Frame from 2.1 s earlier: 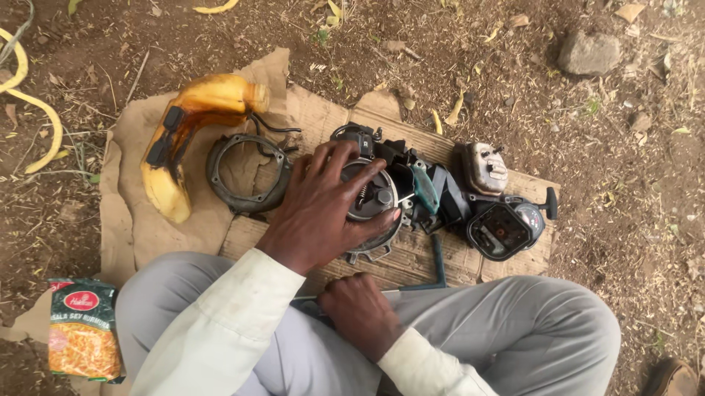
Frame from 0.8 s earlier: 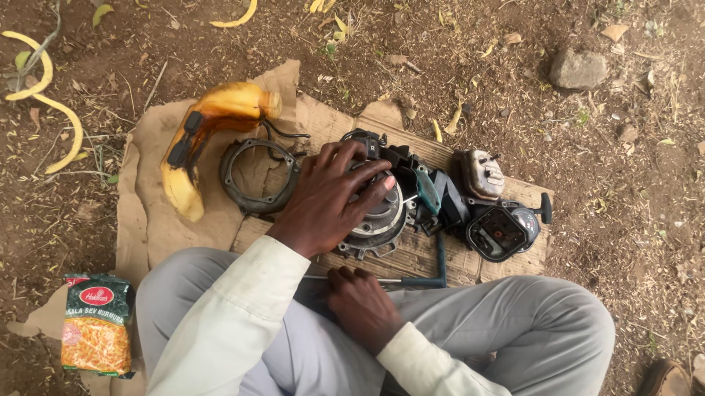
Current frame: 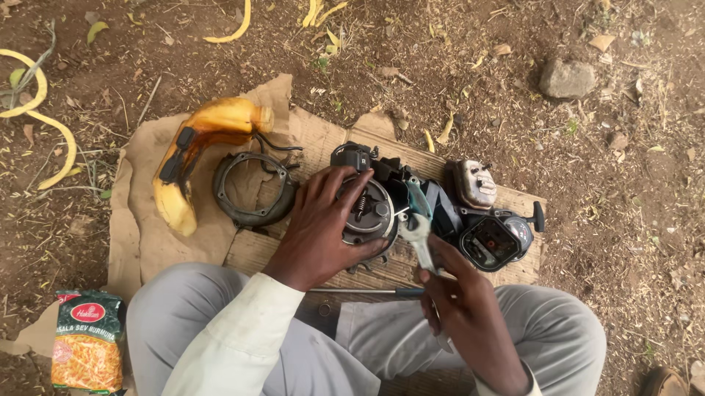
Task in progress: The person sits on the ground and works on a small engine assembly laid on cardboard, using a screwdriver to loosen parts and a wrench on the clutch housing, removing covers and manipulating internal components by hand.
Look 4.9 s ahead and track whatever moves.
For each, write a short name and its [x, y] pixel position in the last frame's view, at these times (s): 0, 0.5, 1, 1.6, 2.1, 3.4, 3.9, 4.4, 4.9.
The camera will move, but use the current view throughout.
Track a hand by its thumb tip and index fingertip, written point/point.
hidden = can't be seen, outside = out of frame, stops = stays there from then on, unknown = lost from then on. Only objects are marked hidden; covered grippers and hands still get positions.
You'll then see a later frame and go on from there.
silver open-ended wrench: [430, 267] [415, 264] [427, 252] [426, 247] [432, 237] [464, 226] [453, 269] [447, 225] [445, 235]
left hand: [381, 247]/[368, 168] [385, 253]/[367, 169] [396, 235]/[368, 174] [394, 234]/[373, 178] [399, 235]/[380, 181] [401, 255]/[392, 205] [396, 261]/[388, 200] [399, 258]/[391, 202] [402, 258]/[392, 203]
right hand: [424, 279]/[423, 240] [420, 267]/[406, 230] [418, 239]/[408, 231] [423, 237]/[408, 223] [431, 240]/[412, 228] [463, 219]/[457, 225] [440, 270]/[431, 251] [435, 233]/[421, 223] [429, 237]/[417, 225]

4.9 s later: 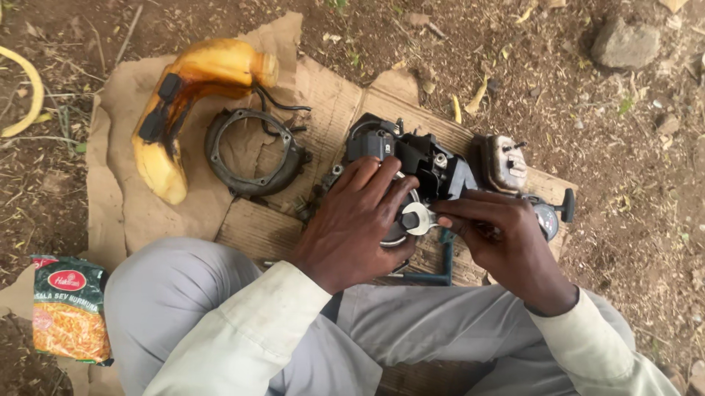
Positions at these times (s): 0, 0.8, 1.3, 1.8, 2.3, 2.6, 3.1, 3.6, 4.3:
silver open-ended wrench: [463, 221] [475, 131] [457, 262] [459, 243] [454, 141] [479, 203] [447, 236] [449, 229] [456, 233]
left hand: [412, 242]/[408, 180] [407, 244]/[398, 174] [402, 250]/[400, 175] [405, 246]/[402, 178] [400, 243]/[396, 176] [399, 249]/[402, 172] [404, 246]/[407, 169] [408, 247]/[409, 162] [417, 239]/[393, 158]
right hand: [444, 221]/[432, 207] [440, 140]/[449, 148] [439, 256]/[439, 233] [438, 241]/[430, 223] [444, 165]/[425, 173] [420, 214]/[448, 210] [420, 233]/[424, 205] [417, 222]/[430, 199] [429, 232]/[424, 207]

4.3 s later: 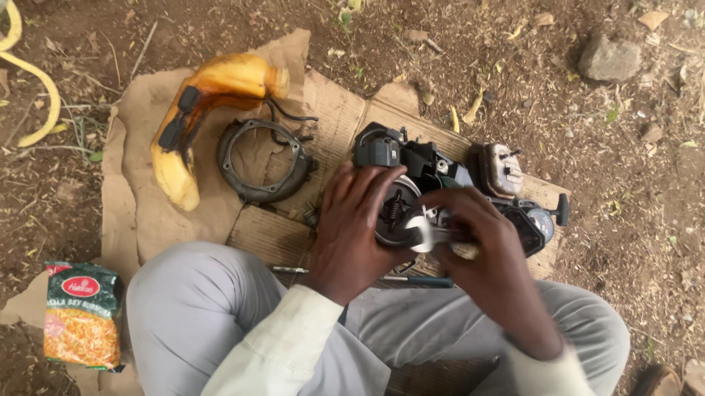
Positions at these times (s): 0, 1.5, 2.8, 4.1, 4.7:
silver open-ended wrench: [459, 236] [442, 220] [434, 210] [512, 238] [489, 238]
left hand: [422, 243]/[399, 165] [420, 233]/[379, 174] [420, 231]/[380, 168] [386, 212]/[386, 194] [348, 210]/[359, 192]
right hand: [433, 236]/[428, 211] [418, 216]/[440, 224] [424, 190]/[439, 215] [498, 239]/[501, 242] [404, 286]/[410, 281]

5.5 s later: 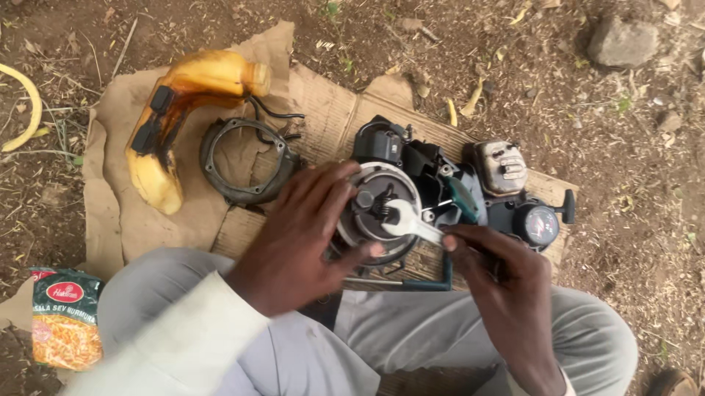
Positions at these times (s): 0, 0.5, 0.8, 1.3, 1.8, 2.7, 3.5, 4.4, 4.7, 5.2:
silver open-ended wrench: [452, 240] [440, 212] [436, 201] [433, 198] [434, 190] [430, 179] [430, 213] [424, 171] [449, 174] [432, 223]
left hand: [377, 240]/[357, 165] [405, 242]/[361, 183] [399, 236]/[354, 178] [396, 235]/[363, 173] [398, 235]/[367, 172] [406, 237]/[365, 172] stops
right hand: [452, 247]/[449, 232] [444, 219]/[442, 206] [431, 206]/[428, 192] [425, 200]/[427, 189] [425, 180]/[436, 181] [408, 167]/[419, 157] [429, 216]/[427, 201] [413, 169]/[414, 163] [446, 174]/[447, 163] [438, 228]/[434, 215]

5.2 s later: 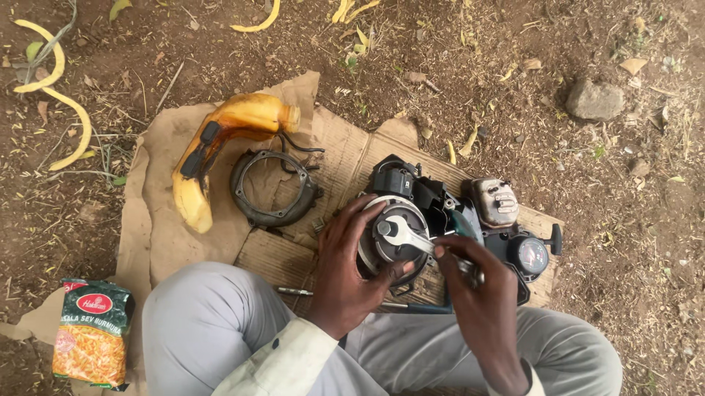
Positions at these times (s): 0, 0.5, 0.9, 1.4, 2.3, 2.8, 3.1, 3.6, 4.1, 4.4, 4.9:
silver open-ended wrench: [436, 250] [437, 243] [406, 168] [520, 316] [405, 291] stops
left hand: [414, 264]/[380, 202] [412, 264]/[382, 203] [411, 264]/[383, 204] [384, 239]/[388, 225] [359, 231]/[359, 206] [350, 233]/[380, 206] [358, 215]/[367, 197] [357, 222]/[377, 202] [366, 230]/[377, 214] [380, 229]/[371, 209] [383, 230]/[371, 212]
right hand: [441, 255]/[437, 243] [445, 257]/[441, 240] [413, 174]/[402, 178] [510, 319]/[502, 300] [401, 223]/[416, 231] [421, 257]/[397, 217] [407, 240]/[413, 220] [420, 245]/[403, 226] [427, 257]/[402, 233] [408, 235]/[412, 220] [408, 235]/[413, 220]

